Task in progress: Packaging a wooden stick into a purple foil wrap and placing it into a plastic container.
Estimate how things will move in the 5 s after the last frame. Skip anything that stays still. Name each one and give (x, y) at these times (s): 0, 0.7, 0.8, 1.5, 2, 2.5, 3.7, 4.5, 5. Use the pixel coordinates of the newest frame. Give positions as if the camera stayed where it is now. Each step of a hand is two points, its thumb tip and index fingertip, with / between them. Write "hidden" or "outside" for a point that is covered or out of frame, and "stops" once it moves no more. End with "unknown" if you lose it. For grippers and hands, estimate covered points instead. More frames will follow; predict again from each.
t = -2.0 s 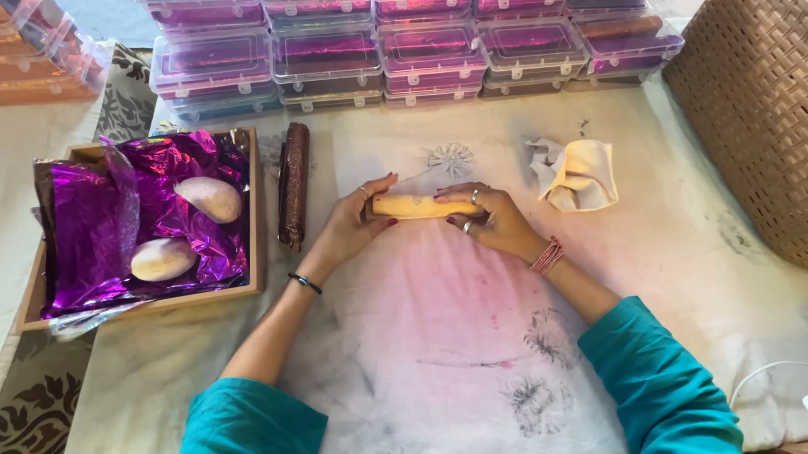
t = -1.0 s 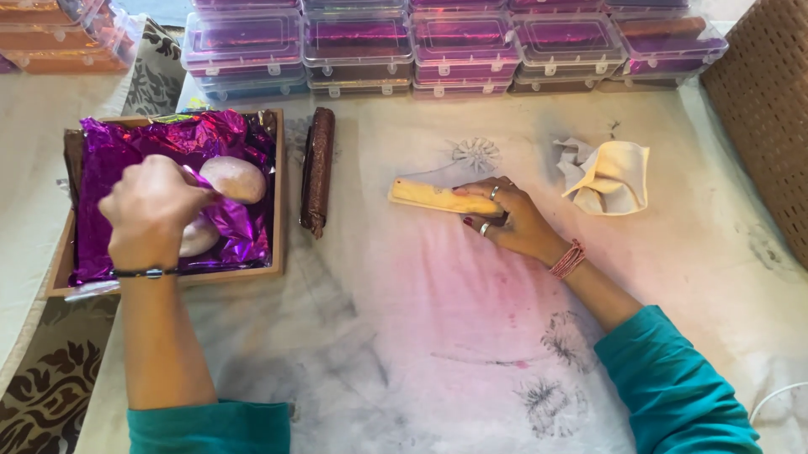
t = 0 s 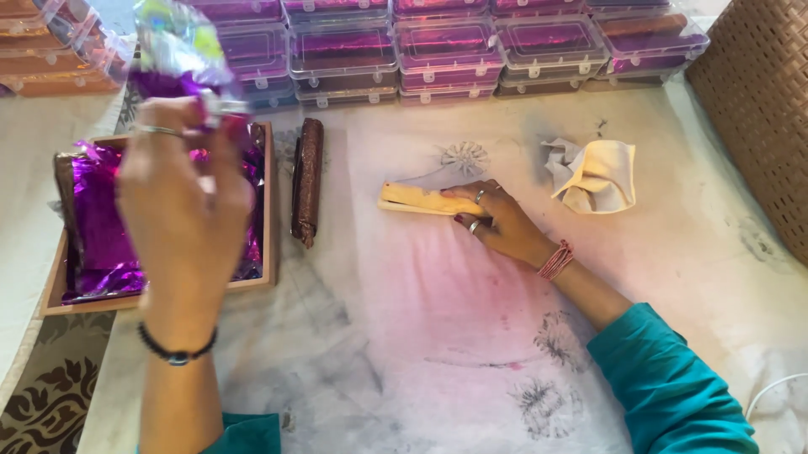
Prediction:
yellow wooden stick: (434, 202) (466, 170) (461, 168) (459, 177) (459, 176) (471, 149) (448, 165) (430, 212) (445, 220)
purple and silver foil sheet: (184, 69) (410, 197) (410, 206) (398, 240) (394, 240) (409, 225) (441, 278) (430, 196) (430, 196)
left hand: (220, 124)/(207, 118) (455, 274)/(450, 244) (464, 282)/(446, 244) (411, 233)/(397, 175) (395, 250)/(372, 184) (411, 228)/(405, 211) (472, 297)/(433, 225) (401, 225)/(393, 185) (401, 239)/(395, 205)
right hand: (461, 220)/(447, 193) (484, 197)/(483, 169) (484, 196)/(483, 169) (481, 203)/(480, 177) (483, 204)/(478, 169) (492, 189)/(495, 156) (466, 197)/(452, 184) (464, 222)/(451, 196) (477, 237)/(469, 200)

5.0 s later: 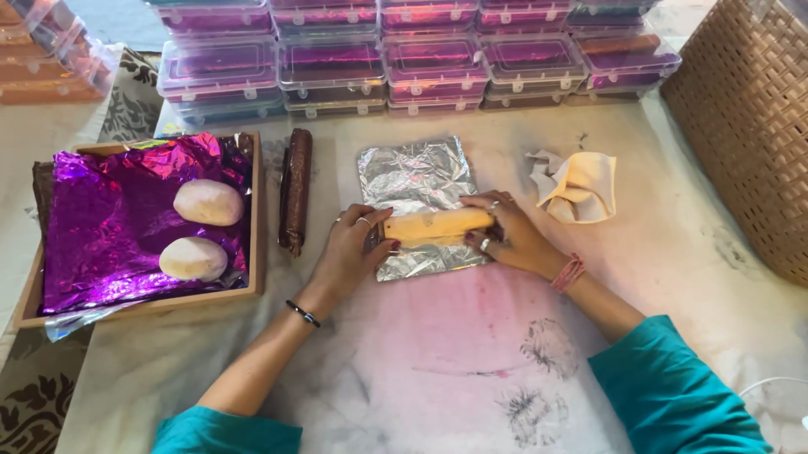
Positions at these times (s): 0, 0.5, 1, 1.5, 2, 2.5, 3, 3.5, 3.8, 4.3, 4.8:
left hand: (393, 244)/(388, 211) (392, 243)/(386, 210) (398, 248)/(390, 220) (417, 278)/(406, 229) (406, 270)/(407, 264) (404, 265)/(403, 248) (396, 242)/(392, 230) (387, 226)/(383, 223) (386, 226)/(379, 224) (383, 223)/(374, 211) (381, 223)/(374, 212)
right hand: (468, 242)/(460, 206) (477, 239)/(470, 208) (486, 232)/(471, 204) (483, 235)/(470, 207) (482, 234)/(470, 207) (480, 244)/(464, 215) (473, 246)/(469, 219) (481, 228)/(474, 222) (483, 224)/(475, 220) (485, 220)/(481, 223) (474, 237)/(469, 223)

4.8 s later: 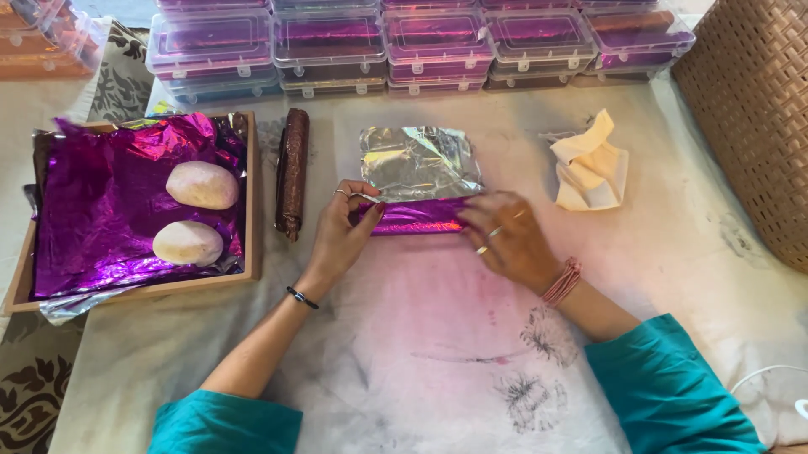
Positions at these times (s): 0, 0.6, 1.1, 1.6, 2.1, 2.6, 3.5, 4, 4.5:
purple and silver foil sheet: (420, 189) (418, 201) (421, 198) (423, 199) (424, 192) (425, 191) (434, 193) (429, 220) (435, 211)
left hand: (380, 207)/(373, 195) (361, 197)/(361, 184) (410, 241)/(407, 206) (412, 240)/(405, 214) (411, 240)/(404, 213) (413, 242)/(407, 214) (413, 244)/(405, 219) (408, 238)/(399, 217) (409, 232)/(365, 178)
right hand: (476, 221)/(471, 206) (461, 236)/(457, 210) (463, 237)/(459, 212) (469, 200)/(476, 177) (479, 182)/(478, 179) (474, 184)/(481, 191) (467, 200)/(459, 204) (471, 232)/(467, 232) (471, 243)/(470, 232)

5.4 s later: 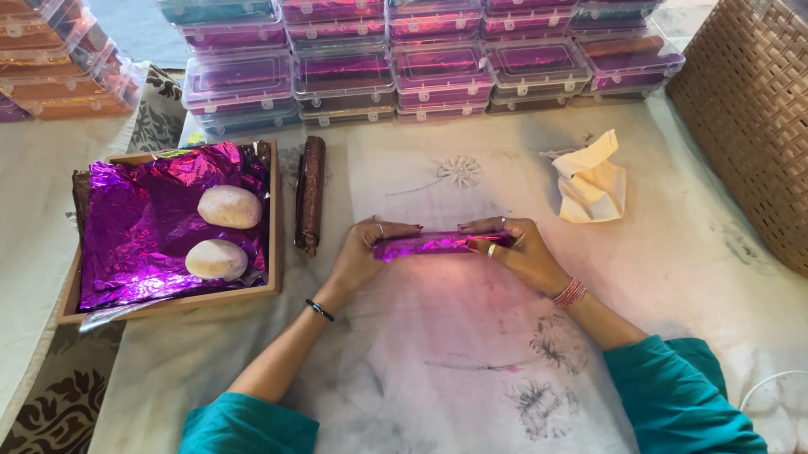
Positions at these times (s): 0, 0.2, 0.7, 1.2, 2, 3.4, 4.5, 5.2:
right hand: (477, 246)/(469, 235) (481, 249)/(470, 232) (497, 254)/(469, 226) (471, 251)/(461, 224) (478, 253)/(465, 227) (481, 246)/(469, 227) (477, 243)/(466, 223) (481, 239)/(472, 216)

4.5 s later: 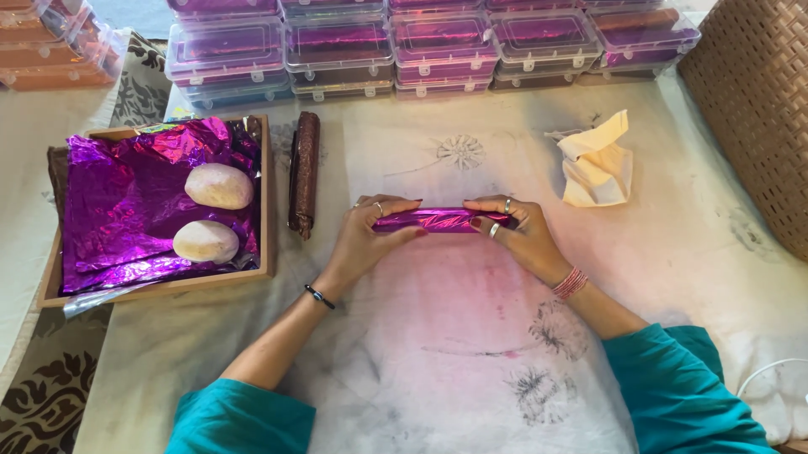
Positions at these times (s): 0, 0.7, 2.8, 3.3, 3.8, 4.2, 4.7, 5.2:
purple and silver foil sheet: (442, 221) (448, 216) (456, 213) (456, 211) (440, 201) (415, 180) (389, 161) (349, 156)
empty clear plastic container: hidden hidden hidden hidden outside (513, 185) (489, 201) (487, 204)
left hand: (420, 231)/(418, 203) (424, 235)/(419, 204) (431, 233)/(429, 205) (430, 232)/(427, 203) (419, 227)/(412, 200) (402, 206)/(385, 181) (380, 191)/(362, 172) (343, 182)/(327, 187)

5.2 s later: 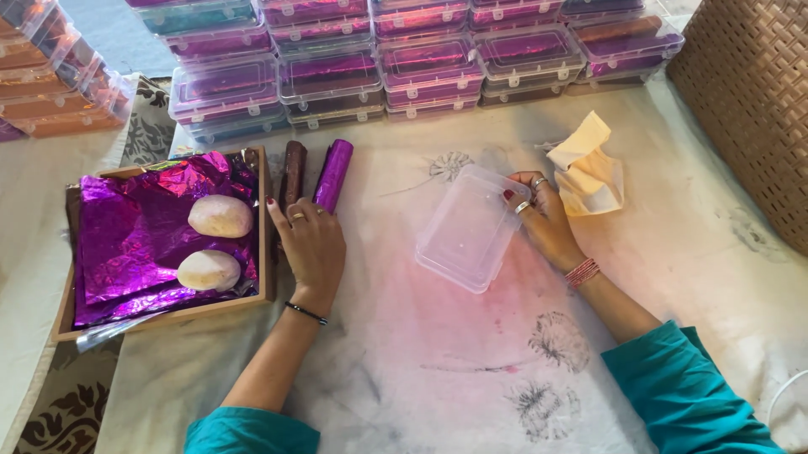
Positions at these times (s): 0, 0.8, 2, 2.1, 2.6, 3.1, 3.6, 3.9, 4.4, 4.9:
empty clear plastic container: (471, 228) (471, 229) (448, 222) (443, 225) (437, 222) (438, 222) (443, 227) (450, 228) (445, 249) (457, 249)
crumpled cream cloth: (587, 168) (587, 168) (587, 168) (587, 168) (587, 168) (587, 168) (587, 168) (587, 168) (580, 158) (431, 255)
left hand: (325, 214)/(309, 220) (333, 213)/(305, 205) (407, 268)/(411, 226) (423, 267)/(411, 221) (430, 272)/(380, 201) (426, 267)/(373, 201) (431, 278)/(378, 200) (424, 269)/(383, 199) (394, 254)/(399, 217) (405, 250)/(404, 221)
right hand: (509, 195)/(508, 184) (509, 195)/(507, 185) (493, 230)/(504, 192) (487, 232)/(493, 199) (493, 230)/(495, 206) (483, 241)/(499, 216) (500, 226)/(510, 217) (510, 221)/(523, 217) (548, 183)/(556, 151) (431, 281)/(411, 258)

